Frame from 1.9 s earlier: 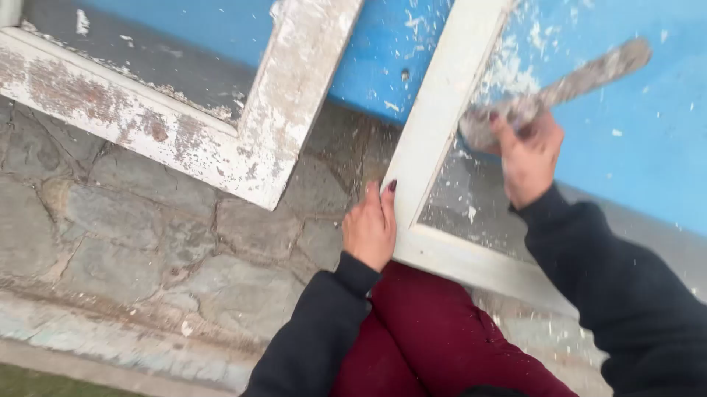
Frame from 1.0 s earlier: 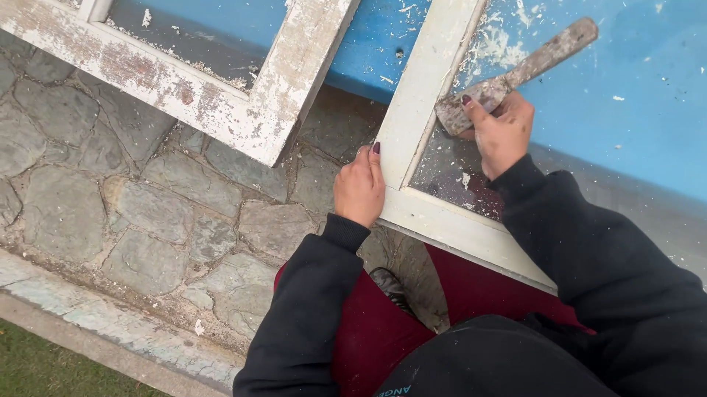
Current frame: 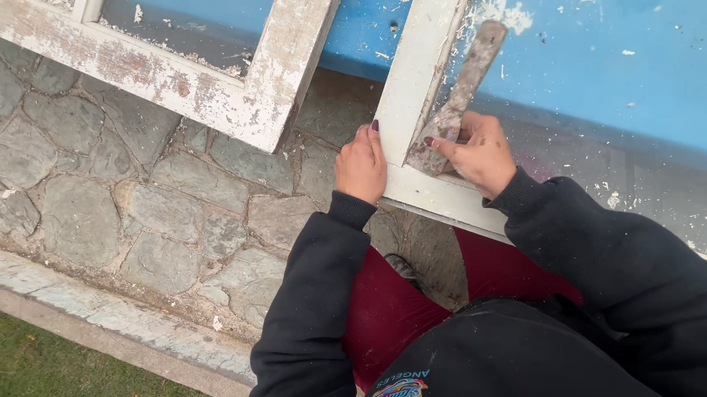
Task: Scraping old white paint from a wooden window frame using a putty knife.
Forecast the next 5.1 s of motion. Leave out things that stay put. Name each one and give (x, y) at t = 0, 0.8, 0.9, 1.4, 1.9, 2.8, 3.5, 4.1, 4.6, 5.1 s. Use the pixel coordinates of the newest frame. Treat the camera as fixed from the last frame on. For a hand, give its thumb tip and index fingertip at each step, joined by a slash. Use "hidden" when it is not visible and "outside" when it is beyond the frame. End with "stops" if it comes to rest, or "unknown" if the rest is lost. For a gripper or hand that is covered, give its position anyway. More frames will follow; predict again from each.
paint-stained putty knife: (460, 99) outside outside outside outside outside outside outside outside outside
left hand: (371, 130)/(372, 132) (410, 124)/(373, 108) (412, 126)/(375, 107) (415, 120)/(374, 104) (411, 117)/(372, 103) (402, 114)/(363, 104) (397, 116)/(363, 105) (391, 116)/(360, 104) (389, 116)/(361, 105) (389, 122)/(363, 108)
right hand: (427, 140)/(437, 131) outside outside outside outside outside outside (461, 46)/(461, 35) (475, 30)/(473, 17) outside

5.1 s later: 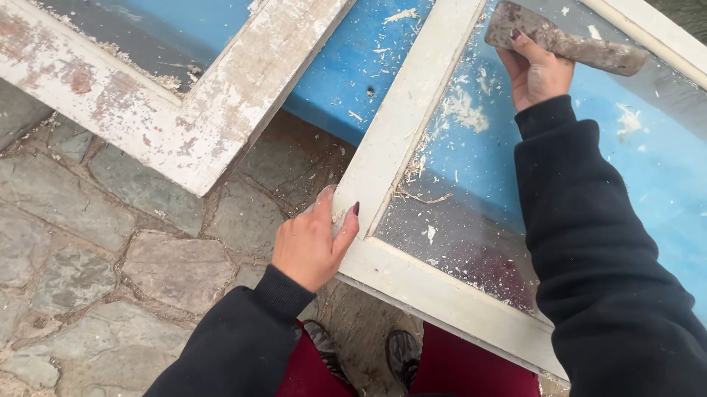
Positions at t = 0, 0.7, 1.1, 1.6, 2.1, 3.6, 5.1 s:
paint-stained putty knife: (563, 43) (535, 61) (499, 119) (484, 169) (509, 97) (457, 134) (376, 166)
left hand: (350, 213)/(322, 187) (356, 211)/(325, 185) (358, 206)/(328, 191) (361, 203)/(328, 188) (352, 204)/(329, 184) (355, 205)/(327, 184) (340, 205)/(321, 189)
right hand: (521, 38)/(527, 29) (495, 51)/(497, 52) (452, 106)/(465, 102) (433, 150)/(446, 149) (478, 122)/(479, 112) (435, 161)/(453, 164) (391, 210)/(383, 196)

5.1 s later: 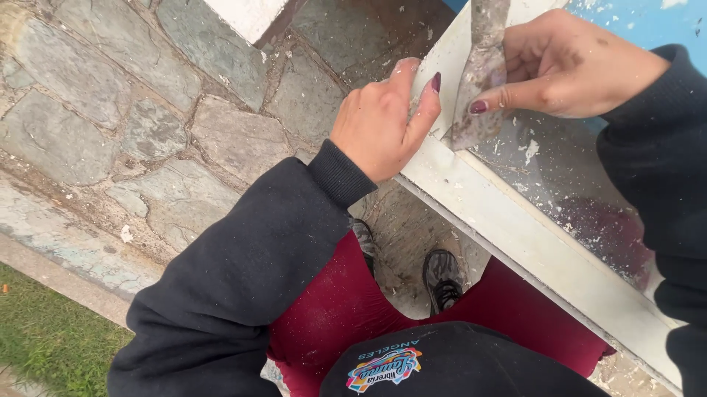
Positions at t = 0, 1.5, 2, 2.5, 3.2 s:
paint-stained putty knife: (487, 46) (531, 93) (535, 96) (519, 69) (516, 85)
left hand: (429, 88)/(408, 67) (434, 94)/(415, 68) (433, 95)/(417, 72) (433, 91)/(424, 69) (436, 93)/(431, 69)
right hand: (491, 111)/(484, 93) (533, 155)/(550, 153) (536, 164)/(526, 156) (507, 139)/(501, 128) (516, 148)/(513, 142)

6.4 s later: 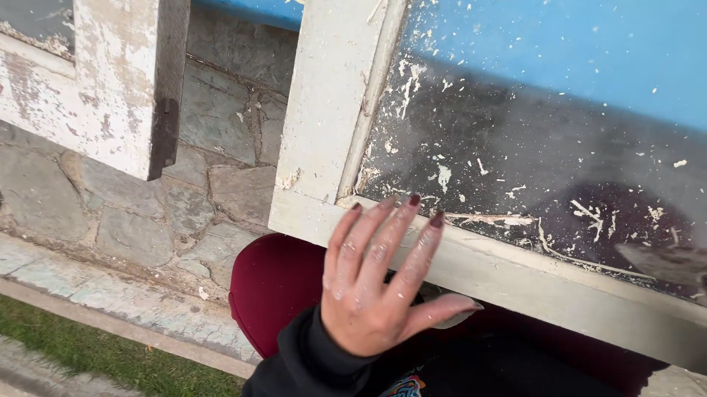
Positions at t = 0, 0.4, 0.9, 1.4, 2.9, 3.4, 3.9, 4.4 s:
paint-stained putty knife: (676, 265) (564, 346) (546, 348) (530, 337) (535, 355) (585, 371) outside (625, 153)
left hand: (480, 301)/(437, 220) (478, 306)/(477, 277) (475, 284)/(479, 266) (473, 284)/(475, 261) (387, 211)/(352, 191) (435, 247)/(346, 167) (584, 351)/(546, 264) (555, 334)/(496, 240)
right hand: (686, 310)/(672, 294) (534, 346)/(534, 306) (533, 332)/(520, 305) (517, 299)/(508, 278) (502, 317)/(507, 297) (535, 310)/(543, 306) outside (586, 252)/(568, 225)

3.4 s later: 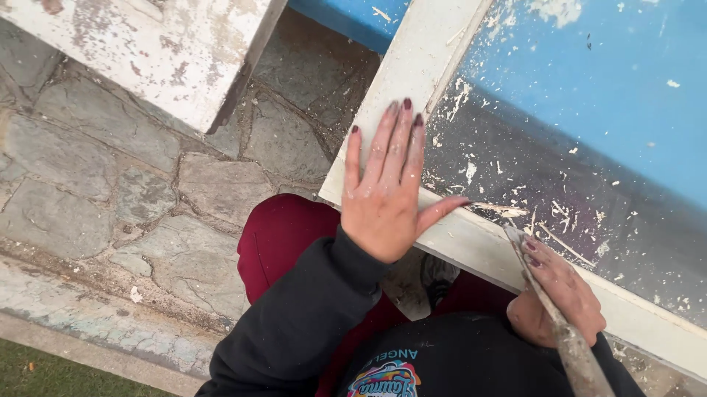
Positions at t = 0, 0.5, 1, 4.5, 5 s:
paint-stained putty knife: (558, 322) outside (610, 152) (506, 157) (497, 163)
left hand: (472, 198)/(417, 119) (557, 308)/(540, 234) (538, 293)/(514, 202) (495, 157)/(523, 170) (486, 163)/(517, 177)
right hand: (519, 280)/(533, 268) (680, 269)/(706, 250) (572, 224)/(561, 205) unknown

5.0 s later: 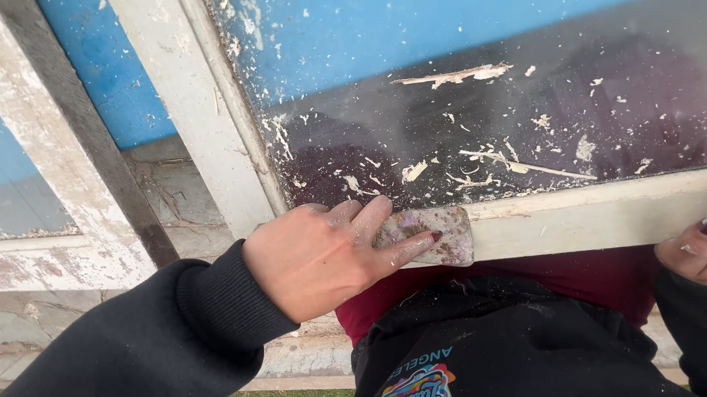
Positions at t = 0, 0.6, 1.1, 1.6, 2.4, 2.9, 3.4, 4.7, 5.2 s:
paint-stained putty knife: (387, 237) (437, 242) (321, 284) (298, 300) (325, 301) (357, 285) (358, 281) (404, 216) (414, 204)
left hand: (370, 252)/(424, 227) (428, 248)/(494, 227) (326, 304)/(344, 288) (303, 321)/(310, 301) (331, 320)/(340, 306) (360, 305)/(372, 290) (360, 298)/(377, 282) (393, 236)/(434, 196) (402, 222)/(435, 184)

